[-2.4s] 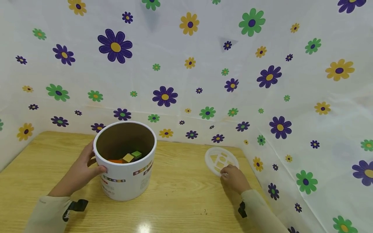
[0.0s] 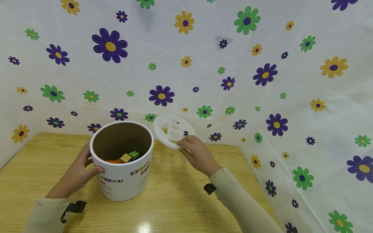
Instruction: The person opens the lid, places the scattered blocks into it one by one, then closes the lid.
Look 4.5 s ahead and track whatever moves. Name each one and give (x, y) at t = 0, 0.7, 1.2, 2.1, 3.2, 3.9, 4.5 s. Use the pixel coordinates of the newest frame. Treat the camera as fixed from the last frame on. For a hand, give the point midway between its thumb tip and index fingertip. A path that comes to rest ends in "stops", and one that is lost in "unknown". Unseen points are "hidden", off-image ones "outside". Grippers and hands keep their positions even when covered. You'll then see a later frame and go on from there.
white shape-sorter lid: (174, 132) (135, 131) (120, 140) (121, 140) (121, 141) (121, 141) (139, 141)
white toy block bucket: (122, 164) (122, 164) (122, 164) (122, 164) (122, 164) (122, 164) (138, 164)
left hand: (108, 148) (108, 148) (108, 149) (100, 142) (109, 141) (103, 153) (120, 152)
right hand: (179, 146) (150, 149) (140, 158) (148, 140) (146, 140) (150, 153) (163, 154)

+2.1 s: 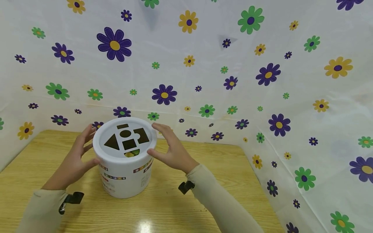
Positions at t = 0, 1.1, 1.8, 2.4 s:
white shape-sorter lid: (125, 138) (125, 139) (125, 139) (141, 140)
white toy block bucket: (125, 162) (125, 162) (125, 162) (140, 162)
left hand: (104, 140) (113, 139) (107, 151) (123, 150)
right hand: (151, 138) (149, 139) (152, 151) (165, 153)

